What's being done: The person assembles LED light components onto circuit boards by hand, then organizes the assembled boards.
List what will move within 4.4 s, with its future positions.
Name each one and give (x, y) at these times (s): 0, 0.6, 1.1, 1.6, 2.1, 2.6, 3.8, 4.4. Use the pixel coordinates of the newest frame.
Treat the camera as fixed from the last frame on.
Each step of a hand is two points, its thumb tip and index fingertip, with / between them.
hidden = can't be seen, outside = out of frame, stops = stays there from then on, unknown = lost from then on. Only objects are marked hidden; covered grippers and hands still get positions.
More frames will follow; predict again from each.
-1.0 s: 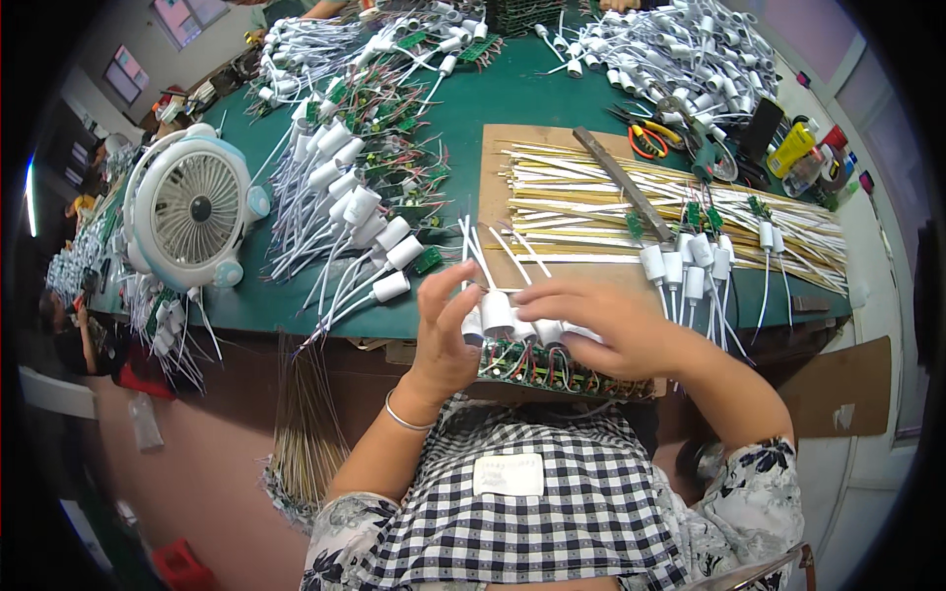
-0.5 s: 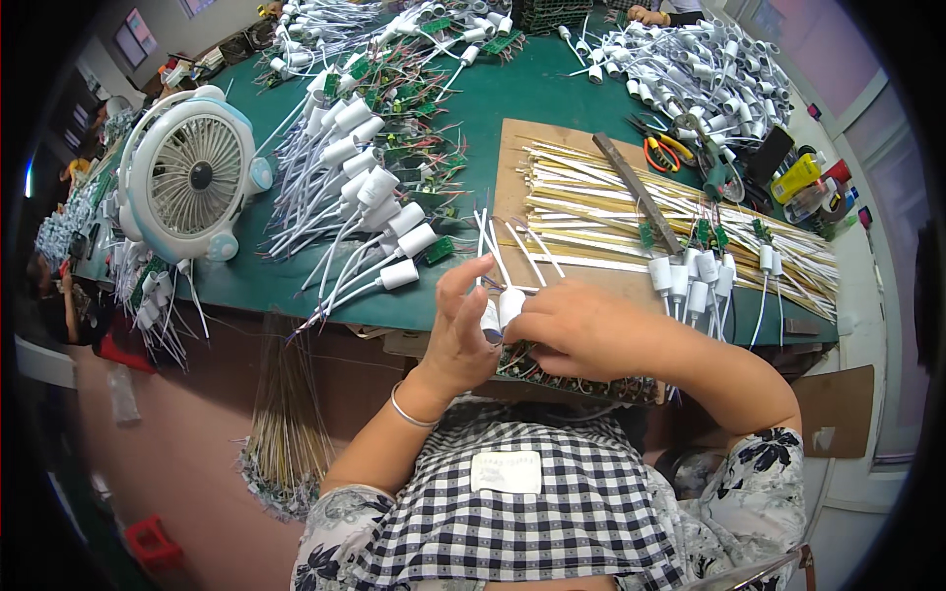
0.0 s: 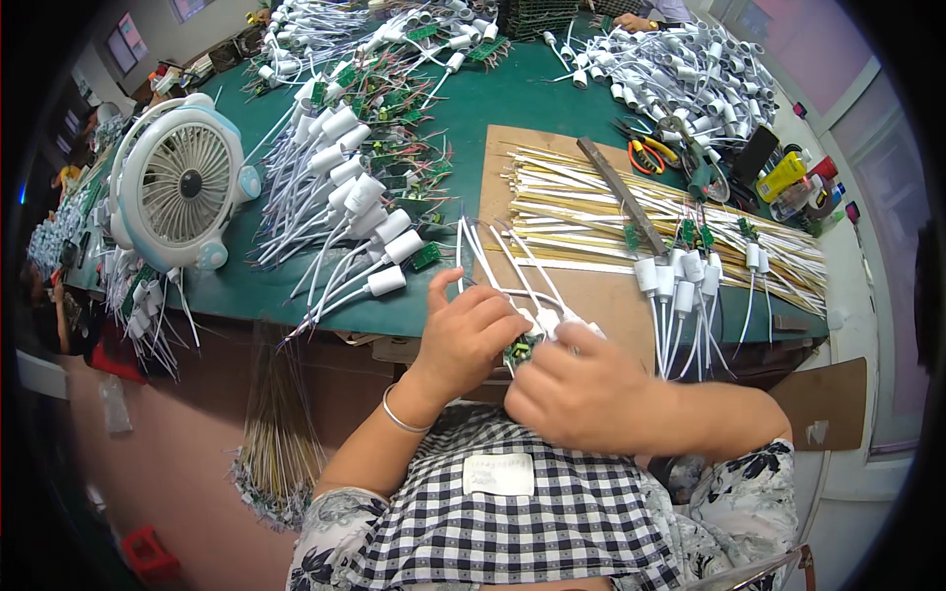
green circuit board strip with white wired sockets: (540, 350) (571, 366) (570, 354) (561, 350) (584, 352) (558, 365) (573, 367) (563, 370)
left hand: (508, 330)/(523, 321) (503, 331)/(505, 338) (524, 346)/(541, 326) (525, 342)/(544, 325) (533, 357)/(537, 349) (536, 366)/(542, 350) (540, 360)/(547, 361) (535, 357)/(544, 358)
right hand: (538, 406)/(547, 400) (547, 351)/(542, 344) (571, 350)/(572, 330) (539, 373)/(544, 327) (616, 314)/(563, 313) (567, 372)/(567, 361) (588, 344)/(574, 339) (586, 378)/(587, 359)

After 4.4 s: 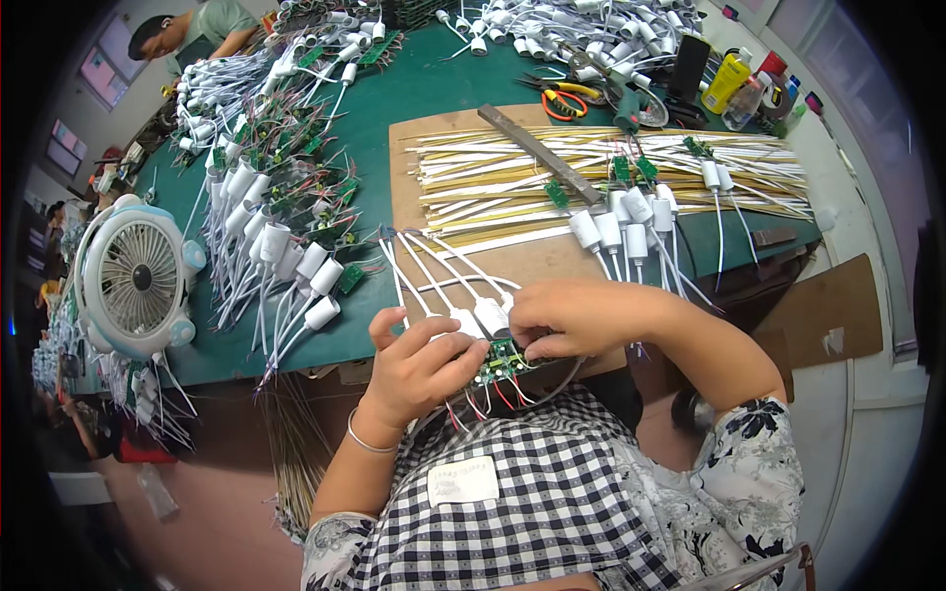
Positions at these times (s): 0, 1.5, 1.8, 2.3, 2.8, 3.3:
green circuit board strip with white wired sockets: (506, 359) (502, 319) (503, 310) (484, 309) (498, 334) (495, 334)
left hand: (472, 353)/(481, 352) (470, 337)/(467, 315) (475, 327)/(456, 312) (458, 329)/(446, 310) (420, 325)/(432, 323) (435, 332)/(447, 321)
right hand: (532, 362)/(531, 340) (505, 346)/(500, 304) (543, 271)/(553, 262) (514, 266)/(525, 264) (545, 314)/(530, 324) (556, 355)/(556, 333)

